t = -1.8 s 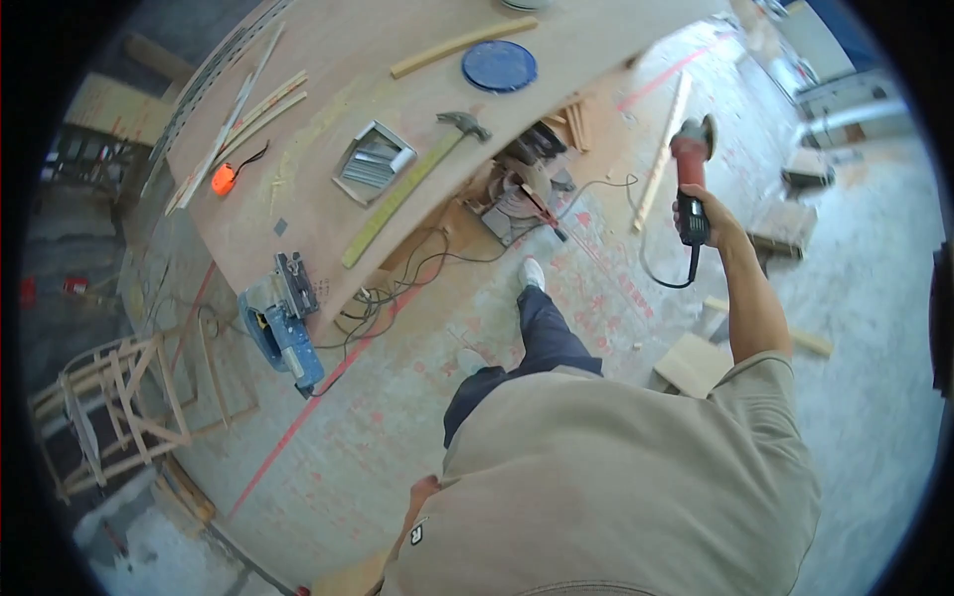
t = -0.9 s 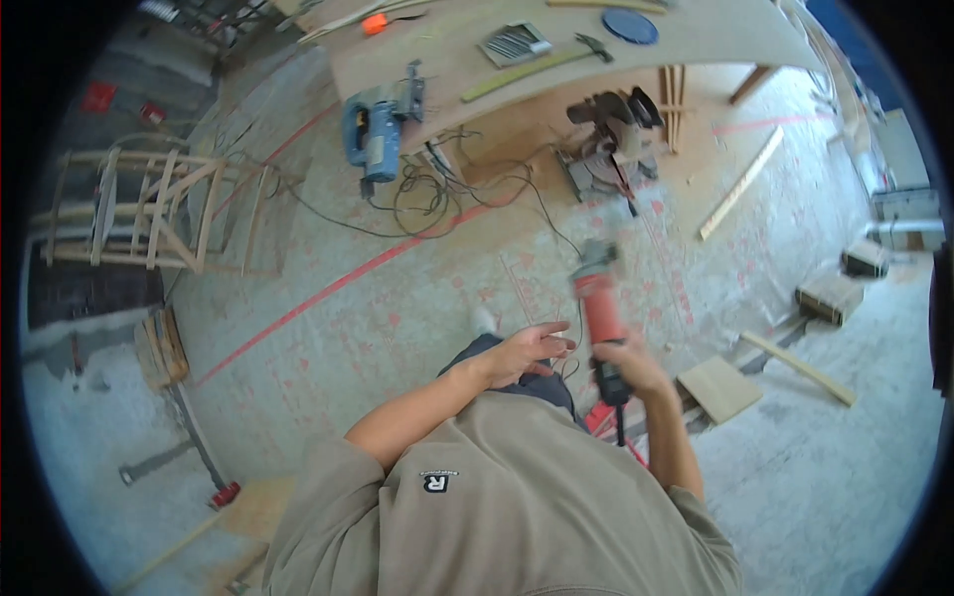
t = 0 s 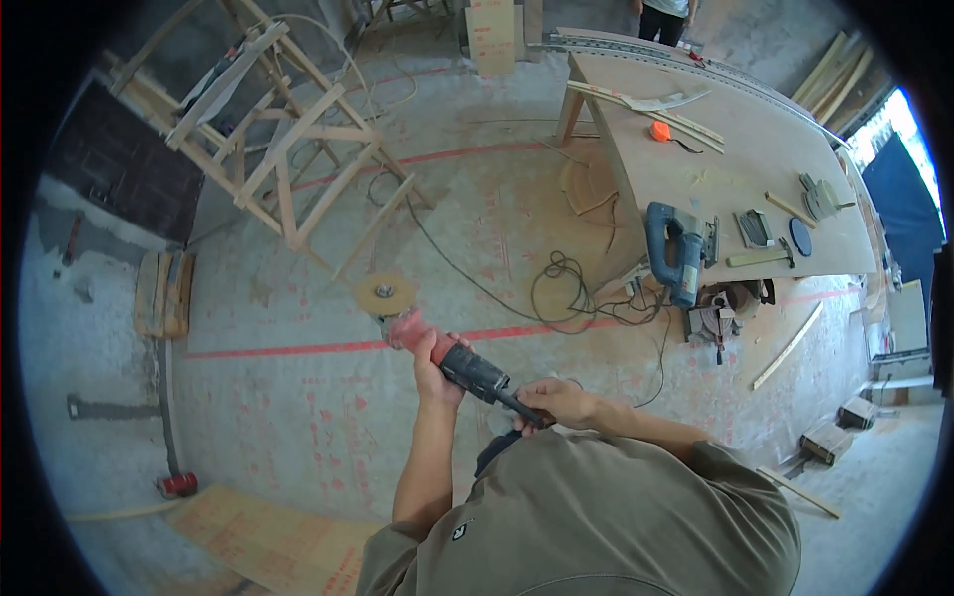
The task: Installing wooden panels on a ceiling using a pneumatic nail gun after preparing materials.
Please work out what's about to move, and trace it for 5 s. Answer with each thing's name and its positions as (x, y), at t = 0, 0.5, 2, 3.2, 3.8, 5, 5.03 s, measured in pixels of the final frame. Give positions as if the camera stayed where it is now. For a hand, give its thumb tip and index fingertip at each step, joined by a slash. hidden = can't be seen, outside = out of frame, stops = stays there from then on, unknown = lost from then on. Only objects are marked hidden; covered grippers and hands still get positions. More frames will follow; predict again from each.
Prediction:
red and black angle grinder: (435, 347) (422, 154) (499, 24) (487, 45) (493, 31) stops
long slotted metal rail: (704, 72) (704, 72) (704, 72) (704, 72) (637, 66) stops
left hand: (428, 332)/(441, 330) (421, 138)/(427, 148) (507, 26)/(506, 28) (522, 37)/(534, 46) (555, 68)/(560, 75) stops
right hand: (519, 392)/(512, 412) (467, 194)/(460, 208) (488, 40)/(503, 38) (483, 38)/(488, 48) (498, 28)/(495, 34) stops

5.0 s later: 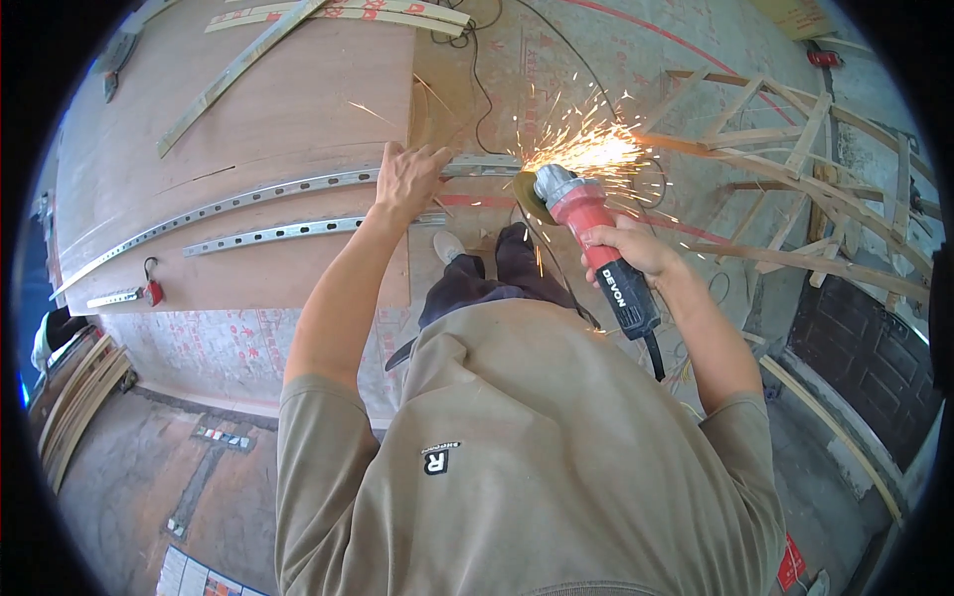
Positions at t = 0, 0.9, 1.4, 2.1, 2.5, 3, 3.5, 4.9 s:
red and black angle grinder: (593, 232) (591, 242) (581, 242) (581, 230) (572, 204) (569, 197) (571, 199) (604, 199)
left hand: (438, 176)/(449, 156) (446, 176)/(440, 159) stops
right hand: (585, 235)/(585, 236) (578, 252)/(579, 239) (571, 262)/(578, 224) (571, 250)/(582, 210) (565, 220)/(582, 191) (563, 213)/(580, 183) (565, 219)/(579, 185) (596, 185)/(591, 203)

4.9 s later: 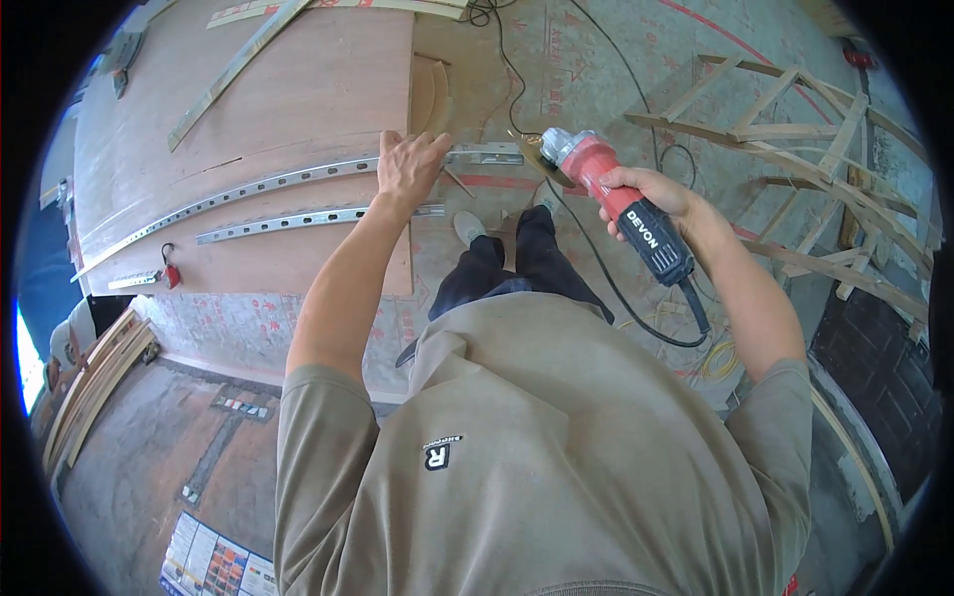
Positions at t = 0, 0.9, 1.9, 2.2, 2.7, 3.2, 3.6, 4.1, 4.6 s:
red and black angle grinder: (613, 191) (603, 199) (597, 217) (599, 225) (613, 252) (548, 269) (531, 270) stops
long slotted metal rail: (280, 180) (280, 174) (276, 174) (272, 177) (253, 181) stops
left hand: (434, 154)/(440, 147) (435, 154)/(441, 145) (436, 158)/(442, 142) (434, 153)/(438, 144) (411, 212)/(404, 165) (397, 216)/(397, 197) (396, 214)/(400, 196) (404, 212)/(401, 194) (404, 210)/(400, 191)
right hand: (604, 176)/(600, 194) (594, 220)/(595, 185) (590, 238)/(590, 206) (594, 243)/(593, 225) (603, 270)/(601, 246) (543, 291)/(543, 270) (523, 289)/(525, 270) (521, 295)/(522, 270) (529, 296)/(530, 258)

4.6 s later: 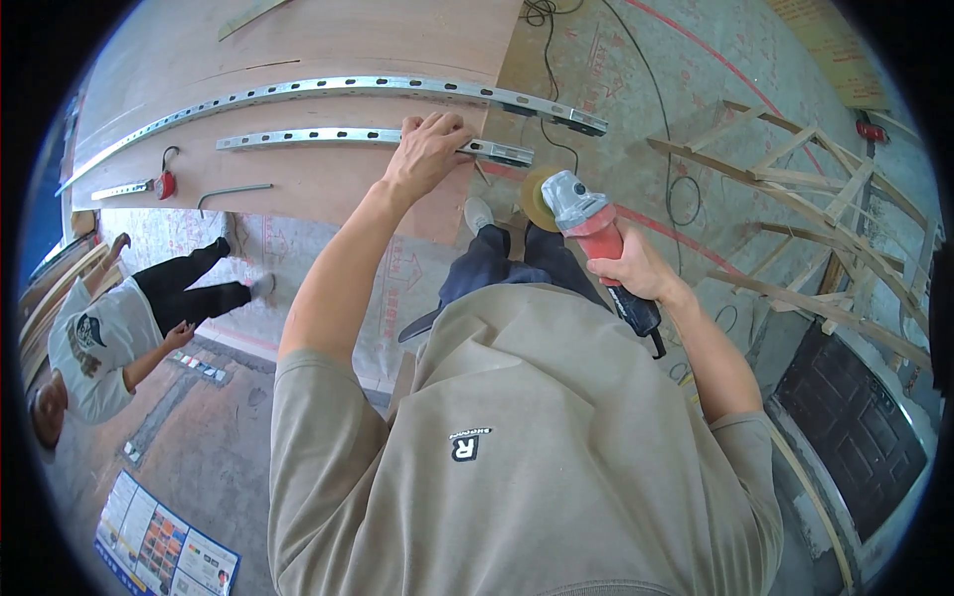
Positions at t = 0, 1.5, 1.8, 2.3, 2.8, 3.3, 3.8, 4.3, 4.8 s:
red and black angle grinder: (599, 240) (586, 222) (598, 223) (586, 209) (588, 205) (589, 207) (598, 209) (598, 221) (608, 229)
right hand: (591, 265)/(590, 230) (583, 251)/(593, 211) (591, 251)/(606, 211) (587, 232)/(605, 191) (592, 231)/(608, 191) (591, 230)/(607, 192) (593, 236)/(611, 198) (589, 244)/(594, 208) (606, 235)/(598, 229)

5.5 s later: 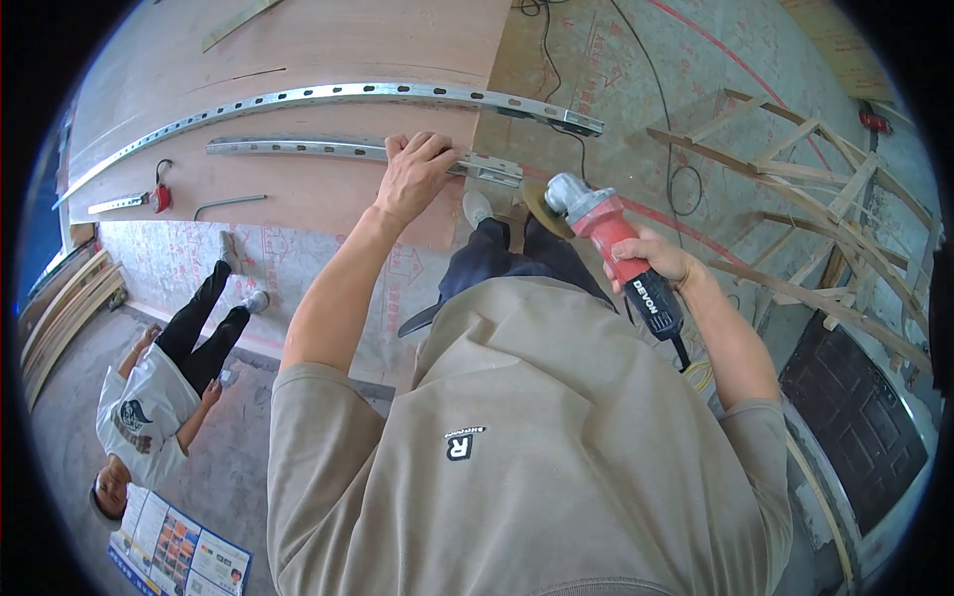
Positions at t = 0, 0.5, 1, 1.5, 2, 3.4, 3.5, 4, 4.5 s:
red and black angle grinder: (614, 240) (604, 239) (601, 232) (592, 212) (591, 211) (636, 257) (642, 260) (647, 263) (634, 206)
shorter slotted metal rail: (362, 149) (361, 144) (362, 141) (363, 139) (362, 141) (341, 145) stops
bent metal rod: (227, 200) (227, 200) (227, 200) (227, 200) (227, 200) (227, 200) (228, 198) (285, 193) (304, 192)
left hand: (448, 172)/(461, 152) (457, 169)/(464, 146) (457, 167)/(466, 144) (458, 168)/(467, 145) (456, 168)/(467, 145) (241, 204)/(234, 187) (242, 207)/(237, 191) (299, 194)/(295, 186) (506, 281)/(507, 279)
right hand: (611, 248)/(603, 245) (599, 254)/(594, 238) (591, 258)/(593, 222) (587, 240)/(602, 207) (587, 240)/(601, 202) (632, 279)/(632, 241) (635, 281)/(637, 243) (635, 285)/(644, 251) (609, 240)/(603, 203)

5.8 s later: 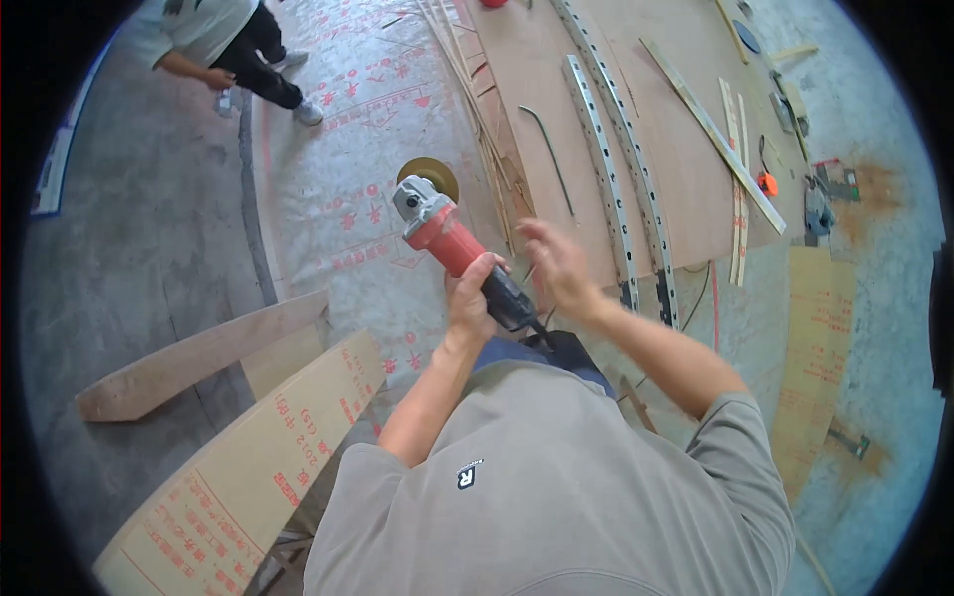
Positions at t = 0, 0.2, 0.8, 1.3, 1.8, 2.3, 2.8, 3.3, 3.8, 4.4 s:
red and black angle grinder: (455, 249) (431, 271) (436, 402) (442, 418) (444, 416) stops
bent metal rod: (552, 155) (551, 154) (480, 269) (480, 344) (486, 350) (490, 348) stops
left hand: (488, 259)/(493, 256) (453, 277)/(457, 267) (422, 415)/(437, 381) (424, 429)/(450, 401) (425, 423)/(452, 398) stops
right hand: (530, 246)/(522, 223) (573, 180)/(556, 177) (480, 271)/(468, 264) (474, 344)/(467, 341) (479, 352)/(470, 345) (483, 351)/(471, 343) (483, 348)/(471, 340) (483, 355)/(476, 347) (480, 351)/(486, 352) (487, 352)/(488, 345)

